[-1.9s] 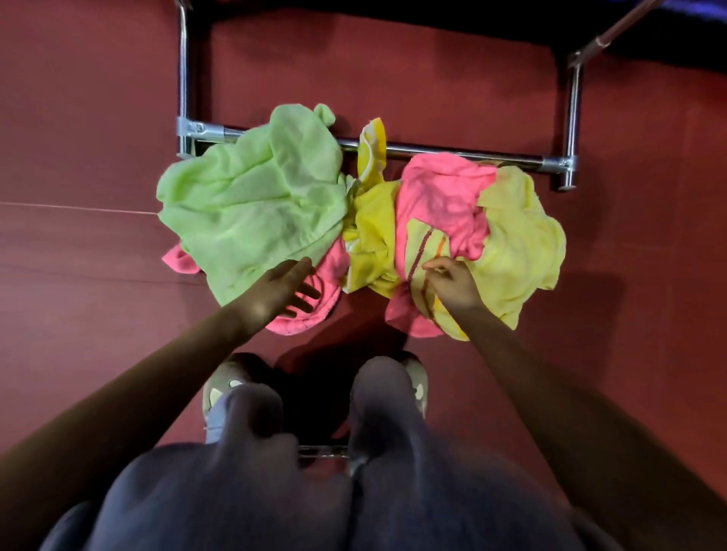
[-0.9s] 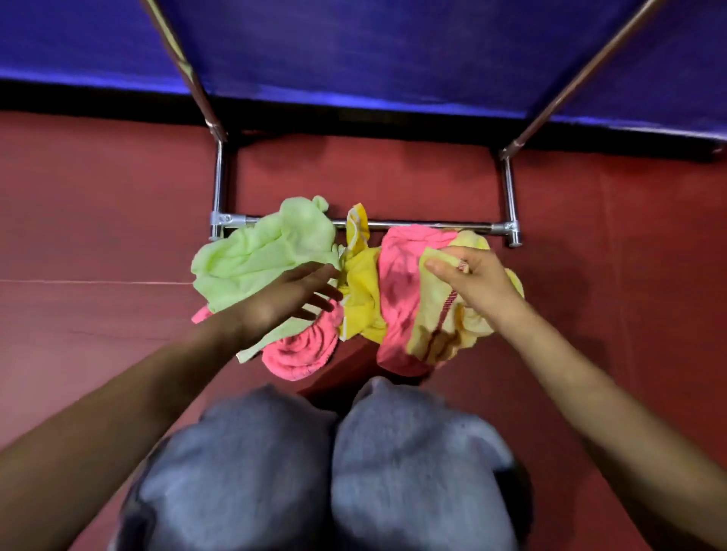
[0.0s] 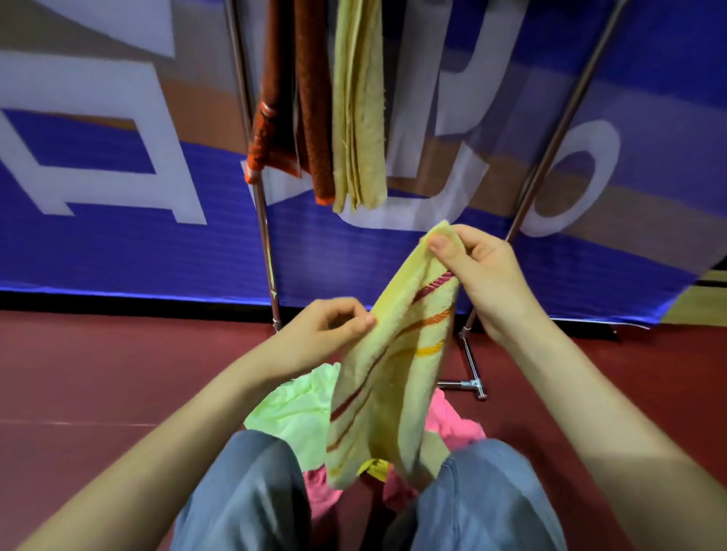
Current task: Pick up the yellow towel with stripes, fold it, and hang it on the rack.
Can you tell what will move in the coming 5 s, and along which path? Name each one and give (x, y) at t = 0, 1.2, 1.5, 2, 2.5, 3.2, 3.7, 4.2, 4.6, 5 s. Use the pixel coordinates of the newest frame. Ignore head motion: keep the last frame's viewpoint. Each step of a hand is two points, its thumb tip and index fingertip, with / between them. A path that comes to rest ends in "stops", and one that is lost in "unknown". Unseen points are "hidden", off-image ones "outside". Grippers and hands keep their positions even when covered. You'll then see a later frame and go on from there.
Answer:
yellow striped towel: (394, 369) (464, 405) (439, 428) (425, 439) (366, 475) (354, 496) (370, 503) (358, 498) (347, 522) (326, 506)
left hand: (380, 317)/(368, 337) (430, 346)/(418, 367) (336, 369)/(317, 400) (312, 367)/(326, 358) (349, 358)/(364, 344) (329, 398)/(361, 358) (342, 402)/(393, 392) (307, 378)/(354, 363) (325, 371)/(374, 357) (307, 378)/(350, 358)
right hand: (423, 235)/(420, 244) (561, 188)/(551, 204) (620, 212)/(611, 220) (534, 287)/(528, 297) (376, 354)/(365, 383) (396, 352)/(361, 366) (394, 361)/(363, 376) (426, 407)/(444, 418) (400, 424)/(394, 370) (364, 440)/(353, 401)

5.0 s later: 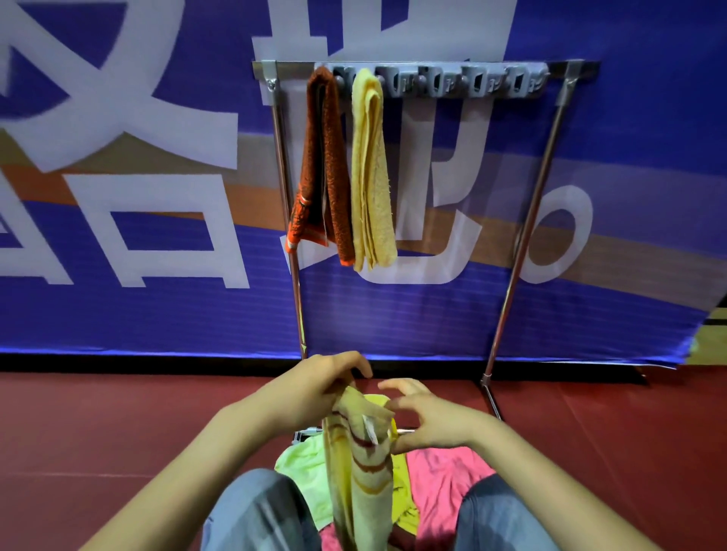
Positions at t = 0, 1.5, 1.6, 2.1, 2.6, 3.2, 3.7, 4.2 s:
yellow striped towel: (359, 483) (377, 455) (371, 460) (368, 455) (366, 481) (374, 447) (368, 422) (429, 444)
left hand: (342, 384)/(372, 370) (376, 330)/(374, 309) (374, 328)/(370, 310) (352, 355)/(363, 331) (389, 370)/(379, 367) (371, 283)/(372, 305) (279, 244)/(281, 257) (410, 321)/(423, 341)
right hand: (386, 445)/(376, 417) (387, 337)/(382, 340) (391, 329)/(375, 340) (396, 363)/(395, 334) (363, 387)/(362, 395) (379, 434)/(369, 421) (395, 447)/(399, 451) (406, 361)/(392, 368)

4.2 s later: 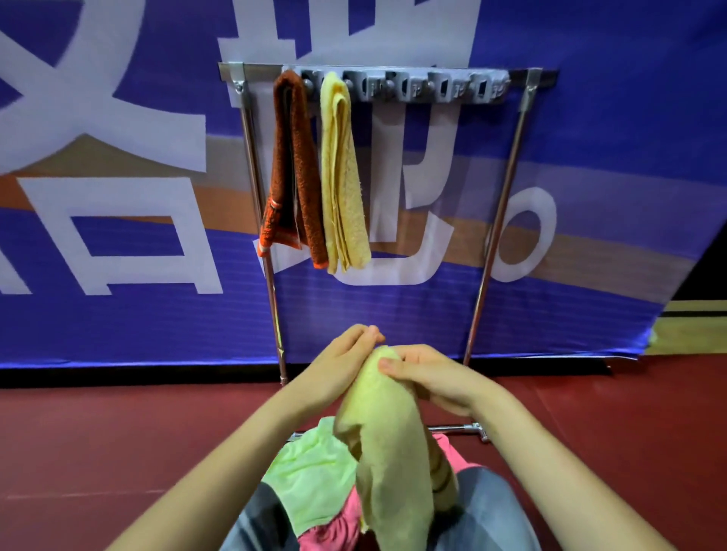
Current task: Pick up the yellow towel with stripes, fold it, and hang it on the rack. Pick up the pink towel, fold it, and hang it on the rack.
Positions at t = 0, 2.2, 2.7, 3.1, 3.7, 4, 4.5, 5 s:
yellow striped towel: (392, 443) (383, 100) (382, 135) (382, 170) stops
pink towel: (451, 454) (451, 454) (451, 454) (451, 454) (451, 454) (451, 454) (451, 454) (420, 463)
left hand: (378, 323)/(390, 342) (372, 46)/(371, 60) unknown
right hand: (374, 363)/(360, 370) (386, 73)/(381, 88) unknown

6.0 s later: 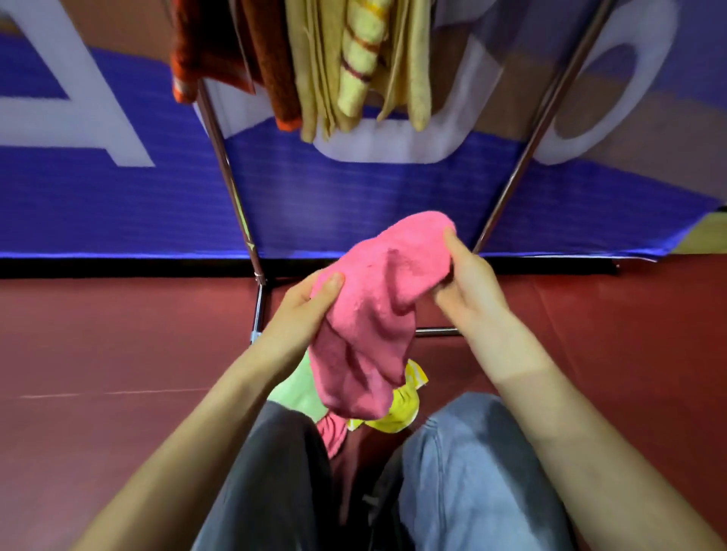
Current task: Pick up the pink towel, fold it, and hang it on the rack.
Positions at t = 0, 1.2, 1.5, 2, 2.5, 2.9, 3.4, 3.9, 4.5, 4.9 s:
pink towel: (373, 312) outside outside outside outside outside outside outside outside outside
left hand: (349, 275)/(363, 273) outside/(391, 406) (488, 518)/(353, 326) outside/(374, 421) (386, 456)/(367, 406) outside/(410, 422) (388, 445)/(385, 499) unknown
right hand: (439, 227)/(420, 226) (484, 493)/(465, 448) outside unknown

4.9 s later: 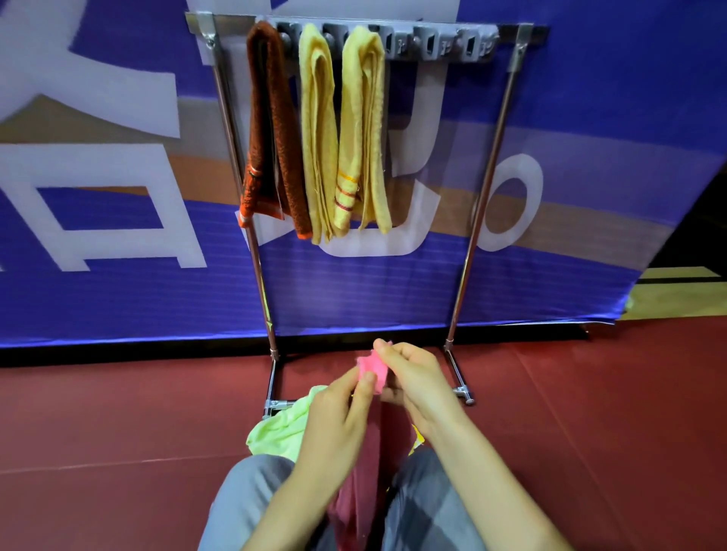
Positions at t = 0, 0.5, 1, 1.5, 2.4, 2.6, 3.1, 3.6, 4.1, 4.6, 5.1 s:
pink towel: (363, 460) (359, 464) (362, 460) (353, 420) (366, 336) (353, 364) (347, 365) (351, 368) (357, 390) (344, 413) (317, 353)
left hand: (378, 371)/(395, 372) (365, 377)/(380, 381) (339, 375)/(351, 405) (288, 327)/(296, 356) (299, 219)/(315, 260) (326, 241)/(340, 273) (340, 263)/(353, 261) (336, 255)/(353, 279) (340, 259)/(352, 272) (362, 284)/(358, 306) (268, 165)/(274, 190)
right hand: (371, 341)/(374, 357) (375, 357)/(364, 368) (359, 406)/(363, 418) (414, 348)/(420, 353) (402, 222)/(415, 230) (363, 249)/(372, 257) (370, 230)/(338, 257) (374, 266)/(368, 271) (359, 285)/(379, 270) (337, 318)/(380, 301) (360, 378)/(346, 379)

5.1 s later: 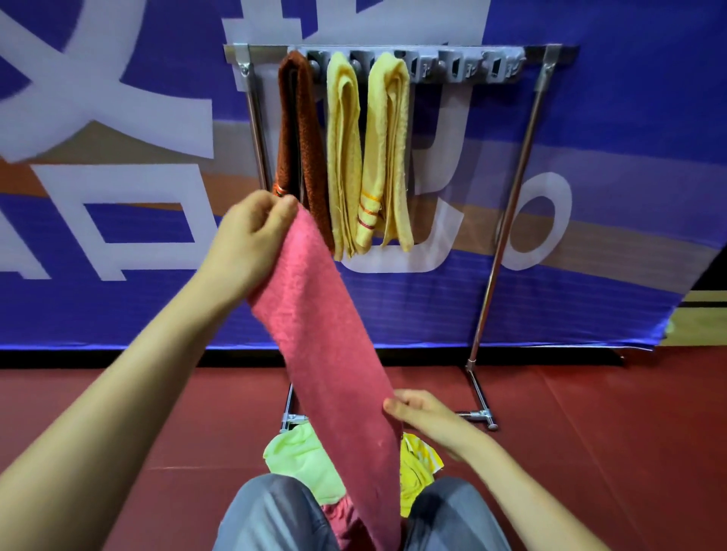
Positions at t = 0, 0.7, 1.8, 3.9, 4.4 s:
pink towel: (335, 375) (379, 420) (417, 409) (433, 126) (432, 125)
left hand: (294, 191)/(298, 214) (337, 313)/(344, 319) (380, 254)/(422, 279) (427, 51)/(409, 62) (428, 177)/(414, 191)
right hand: (378, 402)/(364, 401) (383, 343)/(369, 353) (412, 292)/(386, 307) (437, 86)/(427, 90) (442, 203)/(435, 196)

